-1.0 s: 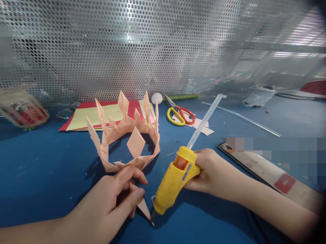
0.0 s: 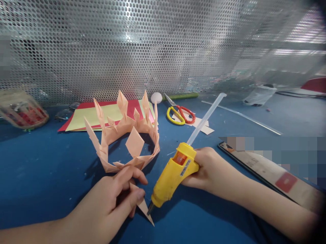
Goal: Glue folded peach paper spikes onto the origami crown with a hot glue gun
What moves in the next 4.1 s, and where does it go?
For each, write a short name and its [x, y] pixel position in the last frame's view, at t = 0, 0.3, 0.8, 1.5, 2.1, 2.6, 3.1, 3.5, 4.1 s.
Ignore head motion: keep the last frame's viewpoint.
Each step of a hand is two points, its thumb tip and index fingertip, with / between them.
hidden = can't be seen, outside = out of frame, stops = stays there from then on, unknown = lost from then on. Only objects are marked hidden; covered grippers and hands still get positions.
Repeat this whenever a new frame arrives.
left hand: [144, 188]/[145, 190] [143, 188]/[144, 188] [142, 189]/[139, 201] [142, 189]/[141, 200] stops

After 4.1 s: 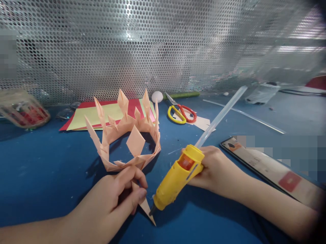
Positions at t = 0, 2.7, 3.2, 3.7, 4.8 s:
yellow hot glue gun: [179, 176] [198, 133] stops
peach origami crown: [129, 138] [138, 145] [137, 145] [136, 146] [150, 127]
left hand: [144, 188]/[142, 197] [154, 138]/[143, 131] [151, 138]/[141, 129] [152, 145]/[144, 135] unknown
right hand: [174, 172]/[183, 177] [151, 192]/[147, 188] unknown

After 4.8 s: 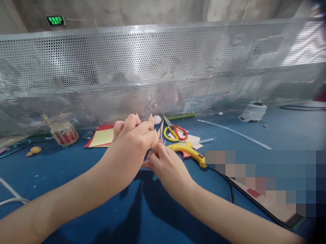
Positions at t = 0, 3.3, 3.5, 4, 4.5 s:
yellow hot glue gun: [185, 148] [185, 148] [182, 148] [180, 149] [184, 141]
peach origami crown: [148, 144] [141, 151] [140, 151] [127, 149] [131, 151]
right hand: [151, 160]/[150, 162] [205, 190]/[200, 183] [184, 152]/[194, 156] [177, 155]/[190, 154] [186, 148]/[193, 143]

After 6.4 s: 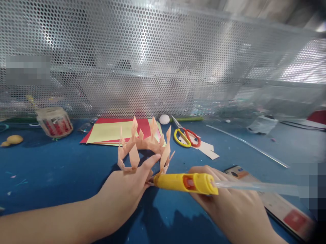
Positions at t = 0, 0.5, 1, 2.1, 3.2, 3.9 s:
yellow hot glue gun: [187, 183] [187, 183] [192, 182] [201, 178] [191, 181] [190, 181]
left hand: [140, 181]/[155, 159] [141, 180]/[155, 158] [142, 180]/[154, 159] [141, 183]/[146, 180] [141, 183]/[145, 189] [139, 181]/[149, 184]
right hand: [192, 179]/[191, 177] [191, 182]/[189, 172] [201, 177]/[196, 175] [202, 169]/[203, 173] [197, 178]/[195, 174] [195, 179]/[194, 174]

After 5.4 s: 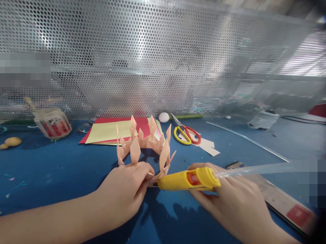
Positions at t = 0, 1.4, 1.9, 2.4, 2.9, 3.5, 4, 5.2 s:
yellow hot glue gun: [190, 180] [188, 181] [189, 177] [190, 162] [183, 155] [181, 152] [182, 153] [188, 147]
peach origami crown: [144, 155] [144, 156] [144, 155] [140, 160] [135, 157] [122, 156] [109, 156] [118, 161]
left hand: [143, 178]/[149, 182] [142, 177]/[148, 184] [142, 185]/[147, 182] [139, 187]/[127, 191] [124, 174]/[120, 181] [106, 142]/[100, 153] outside [96, 184]/[101, 176]
right hand: [195, 176]/[192, 171] [196, 176]/[194, 174] [197, 173]/[201, 182] [197, 166]/[203, 170] [183, 162]/[192, 163] [183, 157]/[188, 159] [180, 158]/[181, 154] [138, 186]/[141, 179]

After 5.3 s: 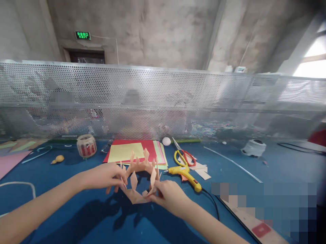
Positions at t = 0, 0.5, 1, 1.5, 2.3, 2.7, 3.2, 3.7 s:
yellow hot glue gun: [183, 172] [183, 172] [183, 172] [181, 170] [186, 155] stops
peach origami crown: [140, 180] [138, 179] [128, 184] [126, 184] [127, 184] [120, 182] [122, 182] [125, 183]
left hand: [126, 191]/[126, 188] [128, 192]/[126, 191] [121, 199]/[116, 204] [111, 201]/[112, 196] [109, 184]/[112, 176] [106, 186]/[106, 179] [107, 190]/[105, 181] [109, 201]/[109, 193]
right hand: [150, 197]/[153, 195] [145, 195]/[148, 194] [144, 200]/[140, 188] [183, 175]/[185, 170] [184, 158]/[185, 155] [163, 162]/[163, 156] [159, 165]/[159, 160] [161, 163]/[162, 158]

